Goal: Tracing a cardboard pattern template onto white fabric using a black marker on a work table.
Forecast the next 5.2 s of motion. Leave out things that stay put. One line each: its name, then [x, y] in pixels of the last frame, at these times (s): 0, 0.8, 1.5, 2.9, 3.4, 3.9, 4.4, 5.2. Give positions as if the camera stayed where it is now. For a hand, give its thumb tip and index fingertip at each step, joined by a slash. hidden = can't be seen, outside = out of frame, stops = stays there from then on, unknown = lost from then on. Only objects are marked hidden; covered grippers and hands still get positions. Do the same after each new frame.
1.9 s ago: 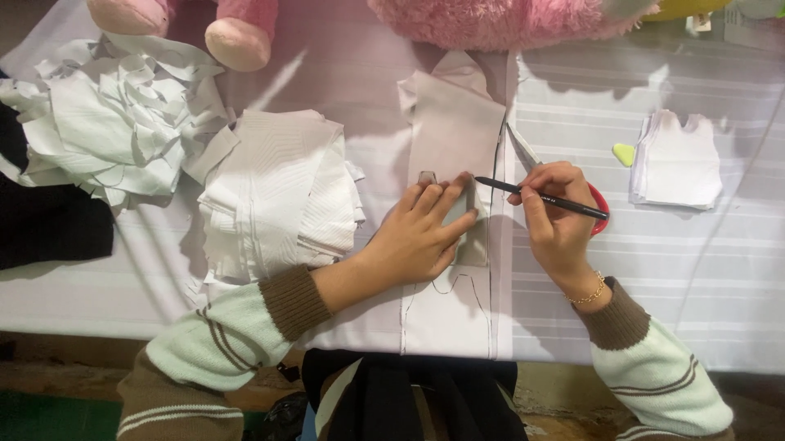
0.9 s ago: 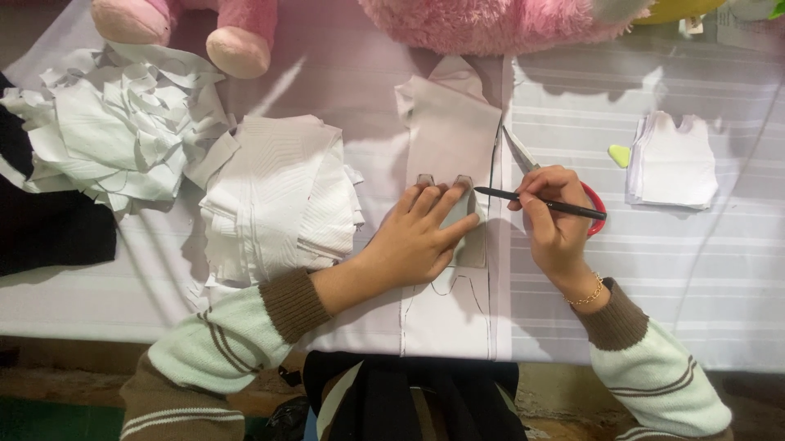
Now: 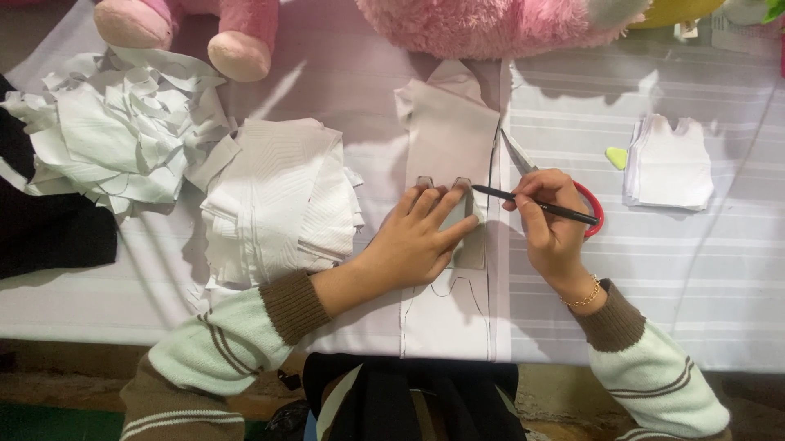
black marker pen: [535, 203] [539, 207] [547, 212] [548, 234] [547, 244] [546, 244] [547, 247] [541, 219]
right hand: [525, 193]/[525, 192] [527, 197]/[527, 197] [536, 205]/[530, 202] [534, 222]/[524, 226] [532, 233]/[523, 240] [532, 234]/[523, 239] [530, 237]/[521, 244] [530, 200]/[525, 206]

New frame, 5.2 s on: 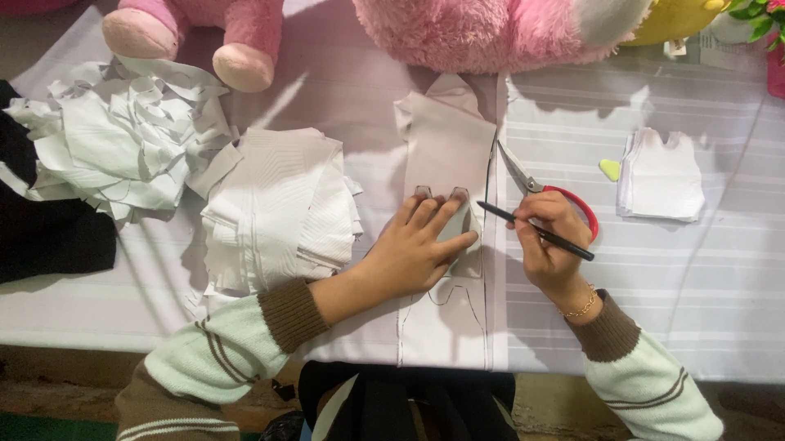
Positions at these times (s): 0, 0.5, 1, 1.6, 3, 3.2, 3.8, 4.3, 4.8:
black marker pen: [536, 230] [525, 222] [521, 221] [537, 237] [537, 211] [533, 209] [545, 222] [547, 224] [545, 232]
right hand: [525, 212]/[521, 217] [514, 210]/[513, 208] [509, 208]/[508, 209] [524, 227]/[511, 231] [524, 204]/[530, 206] [519, 202]/[523, 205] [530, 220]/[532, 221] [532, 223]/[534, 222] [530, 229]/[529, 231]

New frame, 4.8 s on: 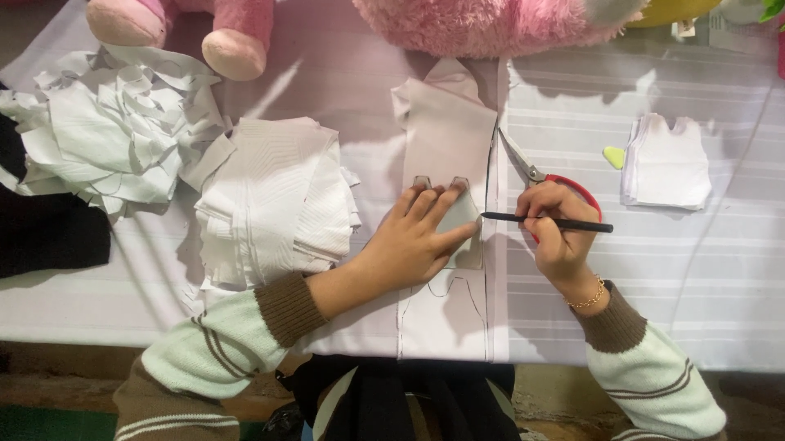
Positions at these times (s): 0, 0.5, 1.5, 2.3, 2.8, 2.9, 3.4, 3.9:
black marker pen: [547, 222] [543, 243] [541, 270] [564, 231] [540, 188] [544, 182] [537, 160] [528, 150]
left hand: [452, 248]/[478, 226] [454, 246]/[481, 224] [465, 261]/[482, 223] [465, 262]/[481, 224] [459, 262]/[483, 225] [461, 261]/[482, 226] stops
right hand: [532, 218]/[531, 221] [527, 232]/[525, 242] [515, 258]/[510, 265] [550, 224]/[546, 222] [523, 180]/[538, 176] [529, 175]/[537, 172] [511, 148]/[516, 148] [503, 145]/[506, 132]

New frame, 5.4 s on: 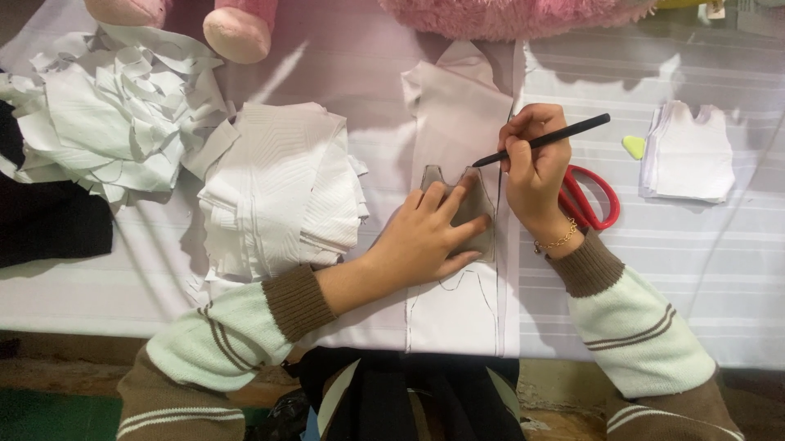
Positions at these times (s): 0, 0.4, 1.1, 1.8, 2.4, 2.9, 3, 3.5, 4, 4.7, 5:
black marker pen: [541, 141] [538, 142] [536, 141] [542, 141] [533, 147] [521, 163] [525, 160] [516, 170] [539, 153] [491, 178] [487, 177]
left hand: [478, 256]/[492, 221] [478, 256]/[491, 222] [478, 255]/[491, 222] [477, 255]/[493, 221] [478, 256]/[493, 222] [476, 257]/[489, 223] [473, 258]/[487, 225] [467, 247]/[485, 225] [451, 241]/[489, 219] [446, 243]/[479, 216] [458, 236]/[450, 199]
right hand: [514, 135]/[516, 122] [513, 136]/[514, 123] [510, 135]/[511, 123] [517, 134]/[514, 126] [509, 138]/[503, 132] [495, 152]/[489, 146] [499, 148]/[495, 142] [487, 161]/[478, 151] [516, 139]/[512, 132] [472, 159]/[467, 156] [471, 158]/[465, 155]

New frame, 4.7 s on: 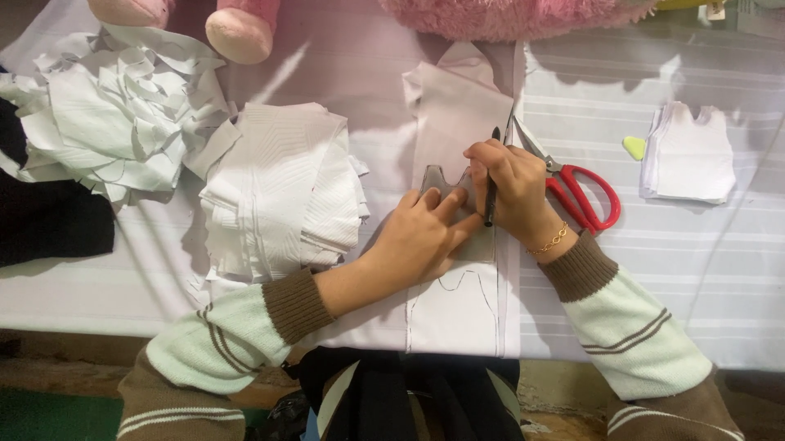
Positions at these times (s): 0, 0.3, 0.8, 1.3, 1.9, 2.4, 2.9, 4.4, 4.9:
black marker pen: [492, 178] [488, 176] [527, 160] [509, 163] [510, 163] [509, 160] [512, 162] [502, 145] [495, 152]
left hand: [447, 243]/[480, 216] [458, 236]/[451, 198] [469, 234]/[451, 205] [471, 243]/[450, 209] stops
right hand: [472, 159]/[467, 155] [472, 157]/[466, 155] [522, 141]/[496, 142] [473, 162]/[480, 163] [474, 162]/[474, 164] [475, 162]/[473, 162] [478, 165]/[474, 168] [468, 144]/[465, 140] [462, 146]/[461, 144]

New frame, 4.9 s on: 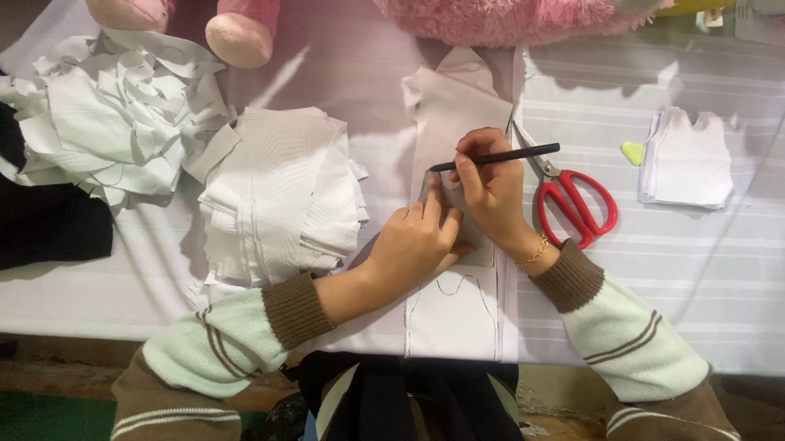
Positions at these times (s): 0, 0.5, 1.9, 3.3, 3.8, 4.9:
black marker pen: [494, 158] [493, 159] [487, 171] [485, 179] stops
left hand: [470, 247]/[451, 211] [472, 246]/[453, 212] [448, 240]/[450, 211] [438, 240]/[447, 215] stops
right hand: [461, 152]/[461, 149] [461, 154]/[459, 151] [456, 162]/[452, 161] [451, 175]/[446, 176] stops

